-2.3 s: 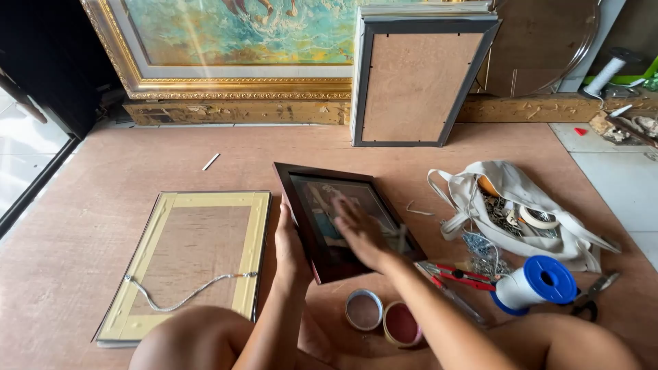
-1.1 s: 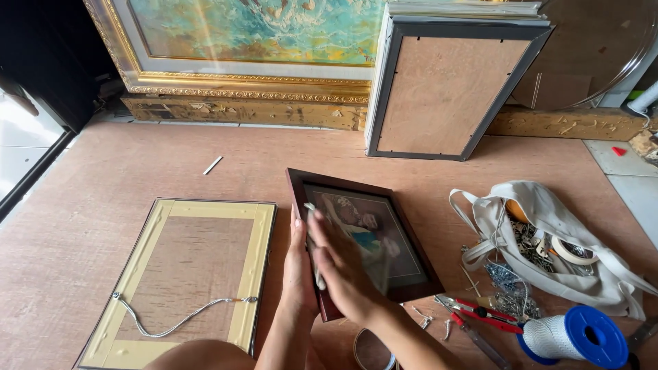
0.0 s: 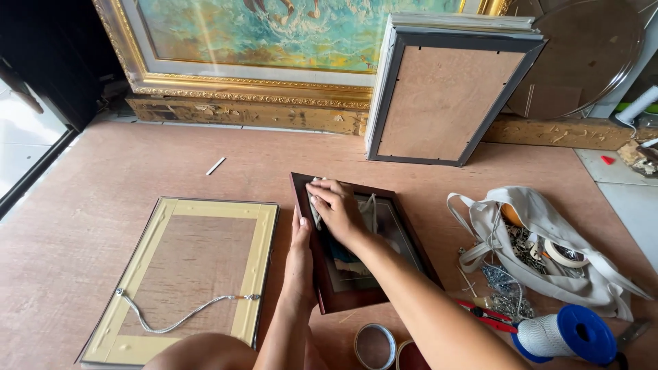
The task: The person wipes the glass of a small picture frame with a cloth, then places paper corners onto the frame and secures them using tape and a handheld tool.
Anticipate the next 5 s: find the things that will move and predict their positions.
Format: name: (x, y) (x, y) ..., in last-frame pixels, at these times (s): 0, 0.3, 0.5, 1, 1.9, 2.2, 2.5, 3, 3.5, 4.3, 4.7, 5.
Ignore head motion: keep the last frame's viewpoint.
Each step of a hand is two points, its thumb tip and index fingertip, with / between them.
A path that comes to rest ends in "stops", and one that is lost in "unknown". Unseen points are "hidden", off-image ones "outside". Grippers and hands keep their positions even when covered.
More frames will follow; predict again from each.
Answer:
small dark red picture frame with photo: (362, 243) (363, 240) (371, 246) (369, 240) (379, 246) (381, 248) (407, 243) (415, 242) (412, 216) (353, 212) (357, 211) (365, 187)
off-white wiping cloth: (344, 214) (372, 271) (402, 273) (410, 225) (418, 246) (424, 278) (386, 198) (476, 179) (515, 135) (417, 150) (434, 173) (441, 126)
left hand: (306, 218)/(307, 196) (303, 220)/(295, 202) (324, 213)/(311, 194) (327, 213)/(312, 196) (321, 221)/(327, 203) (334, 217)/(329, 211) (350, 223)/(359, 205) (370, 237)/(371, 214) (352, 239)/(353, 230) (296, 185)/(284, 172) (297, 186)/(282, 176) (251, 181)/(229, 171)
right hand: (313, 198)/(307, 185) (351, 284)/(340, 277) (389, 284)/(377, 280) (402, 220)/(396, 218) (384, 244)/(379, 239) (399, 260)/(390, 249) (359, 168)/(353, 152) (456, 145)/(446, 177) (550, 120)/(511, 129) (404, 126)/(408, 125) (457, 130)/(445, 123) (445, 76)/(428, 97)

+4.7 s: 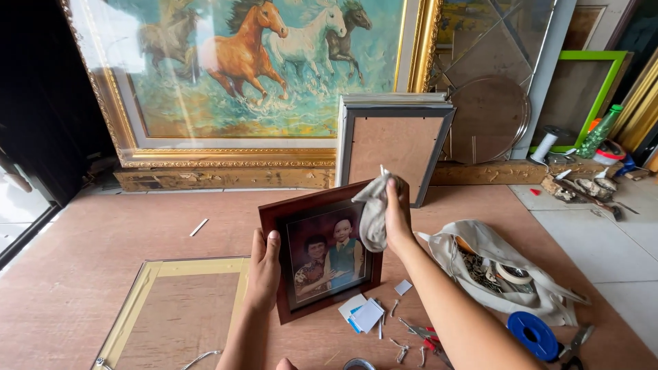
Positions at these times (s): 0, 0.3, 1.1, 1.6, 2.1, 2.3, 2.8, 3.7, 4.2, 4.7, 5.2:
small dark red picture frame with photo: (324, 252) (327, 228) (292, 245) (319, 239) (326, 247) (327, 247) (326, 250) (340, 255) stops
off-white wiping cloth: (374, 211) (364, 176) (366, 219) (394, 198) (437, 283) (470, 325) (464, 324) stops
small white paper piece: (367, 314) (367, 314) (367, 314) (367, 314) (367, 314) (367, 314) (382, 301) (470, 235) (453, 219) (437, 225) (435, 228)
left hand: (271, 234)/(258, 228) (233, 228)/(214, 224) (233, 219)/(227, 234) (250, 219)/(251, 229) (258, 217)/(262, 228) (259, 215)/(260, 226) (255, 218)/(251, 225) (391, 230)/(378, 230) (413, 251)/(409, 225) (413, 246)/(412, 222) (409, 241)/(407, 224)
right hand: (393, 178)/(387, 175) (373, 142)/(366, 157) (381, 197)/(375, 195) (393, 186)/(392, 185) (422, 267)/(421, 255) (410, 294)/(408, 283) (379, 306)/(388, 294) (460, 241)/(457, 230) (441, 232)/(446, 218) (423, 239)/(429, 231) (420, 242)/(425, 234)

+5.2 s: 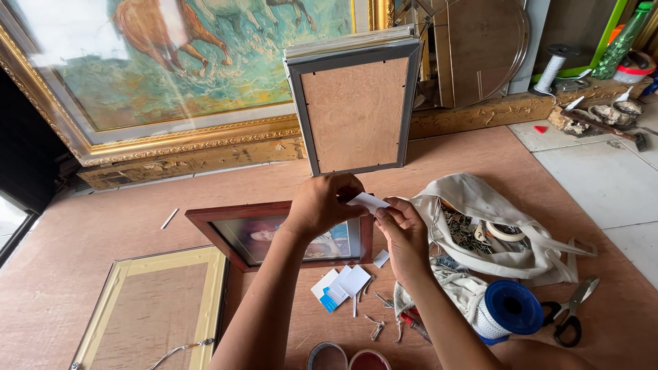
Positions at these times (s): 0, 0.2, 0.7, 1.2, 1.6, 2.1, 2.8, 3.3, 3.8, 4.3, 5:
small dark red picture frame with photo: (288, 235) (287, 236) (290, 235) (285, 232) (285, 233) (290, 228) (302, 220) (303, 215) (296, 215) stops
small white paper piece: (368, 201) (368, 202) (368, 200) (362, 195) (362, 195) (363, 187) (370, 177) stops
white canvas bag of hardware: (491, 228) (491, 228) (491, 228) (491, 228) (491, 228) (475, 229) (477, 233) (481, 227) (486, 224) stops
left hand: (362, 212)/(361, 193) (362, 209)/(360, 192) (361, 205)/(355, 198) (360, 203)/(358, 188) (364, 201)/(364, 188) (362, 190)/(358, 183) (362, 184)/(359, 180) (361, 181)/(356, 176) (363, 180)/(359, 176) stops
right hand: (377, 211)/(385, 201) (376, 210)/(384, 202) (362, 242)/(384, 205) (371, 218)/(374, 195) (364, 206)/(361, 198) (439, 188)/(434, 184) (508, 195)/(498, 190) (496, 185)/(484, 178) (485, 178)/(491, 169) (453, 204)/(445, 201) (429, 199)/(436, 202)

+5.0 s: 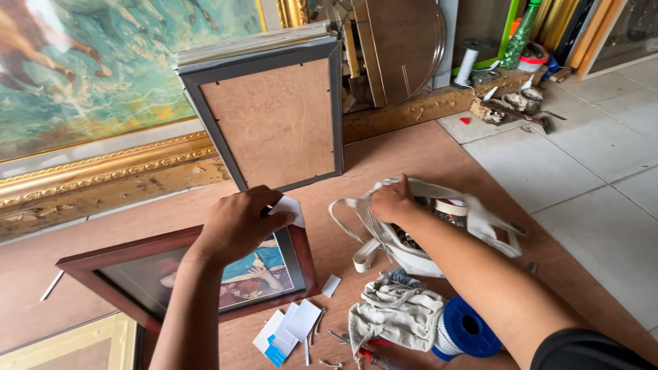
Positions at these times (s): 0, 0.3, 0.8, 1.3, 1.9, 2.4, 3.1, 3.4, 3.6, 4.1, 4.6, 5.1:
small dark red picture frame with photo: (206, 272) (200, 281) (193, 291) (192, 294) (185, 301) (189, 302) (170, 365) outside outside outside outside outside
small white paper piece: (289, 210) (289, 212) (292, 224) (291, 228) (290, 233) (292, 237) (310, 322) outside outside outside outside outside
blue and metal stapler: hidden hidden hidden hidden hidden (430, 230) (348, 290) (332, 359) outside outside outside (338, 352)
left hand: (286, 217)/(285, 209) (286, 220)/(286, 210) (288, 231)/(289, 220) (286, 236)/(287, 224) (284, 240)/(286, 229) (289, 245)/(288, 232) (305, 342)/(304, 323) outside outside outside outside outside
right hand: (369, 207)/(377, 209) (374, 210)/(382, 215) (409, 215)/(402, 218) (374, 220)/(381, 212) (429, 252)/(415, 246) (446, 240)/(443, 233) (348, 303)/(329, 271) outside/(309, 336) outside/(305, 352) outside/(300, 352) outside/(306, 359) outside/(312, 310)

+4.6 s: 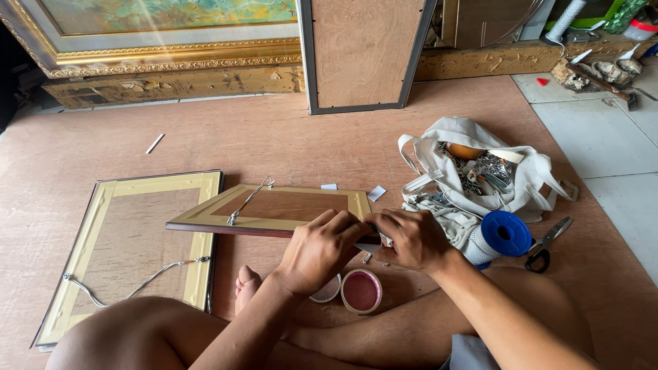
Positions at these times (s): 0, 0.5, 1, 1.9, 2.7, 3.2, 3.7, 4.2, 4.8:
small dark red picture frame with photo: (280, 211) (275, 206) (281, 155) (276, 136) (281, 139) (281, 143) (285, 146) (283, 150) (281, 141)
small white paper piece: (370, 242) (366, 235) (368, 147) (369, 141) (367, 131) (362, 130) (362, 129) (360, 133) (367, 120)
blue and metal stapler: (383, 236) (391, 223) (402, 132) (396, 142) (395, 142) (391, 152) (392, 134) (380, 142) (384, 133)
left hand: (355, 242)/(365, 231) (356, 238)/(362, 228) (365, 150)/(360, 139) (360, 133)/(354, 132) (362, 126)/(357, 126) (362, 125)/(359, 119) (362, 126)/(359, 115) (356, 133)/(352, 123) (358, 122)/(361, 113)
right hand: (367, 259)/(365, 222) (369, 241)/(377, 188) (382, 134)/(374, 128) (377, 137)/(373, 144) (375, 129)/(375, 132) (370, 125)/(374, 131) (372, 125)/(380, 123) (360, 133)/(361, 117) (368, 125)/(373, 118)

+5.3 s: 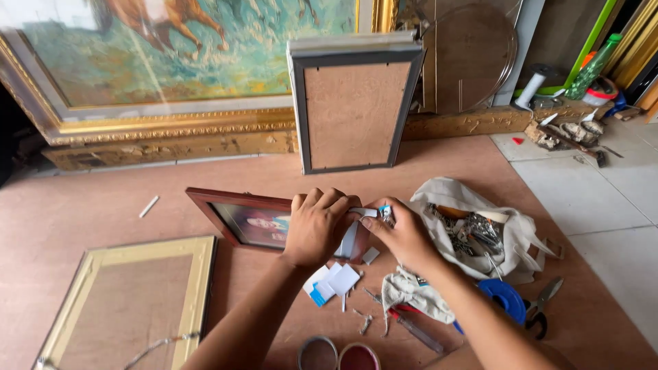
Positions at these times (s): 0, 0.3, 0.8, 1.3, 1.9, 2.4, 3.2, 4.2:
small dark red picture frame with photo: (280, 223) (266, 245) (265, 277) (268, 277) (266, 274) (267, 271) (313, 237) (293, 229)
small white paper piece: (365, 213) (362, 259) (360, 301) (364, 303) (362, 300) (358, 296) (407, 226) hidden
blue and metal stapler: (387, 216) (403, 257) (375, 296) (365, 294) (364, 291) (379, 290) (413, 248) (364, 271)
left hand: (359, 216)/(352, 208) (356, 262)/(348, 251) (353, 304)/(350, 289) (353, 306)/(351, 291) (353, 304)/(353, 285) (351, 299)/(346, 284) (245, 226)/(222, 224) (360, 216)/(331, 186)
right hand: (363, 216)/(369, 208) (387, 241)/(375, 226) (361, 317)/(349, 272) (356, 316)/(345, 278) (357, 304)/(348, 281) (352, 303)/(351, 269) (407, 228)/(403, 214) (354, 279)/(353, 274)

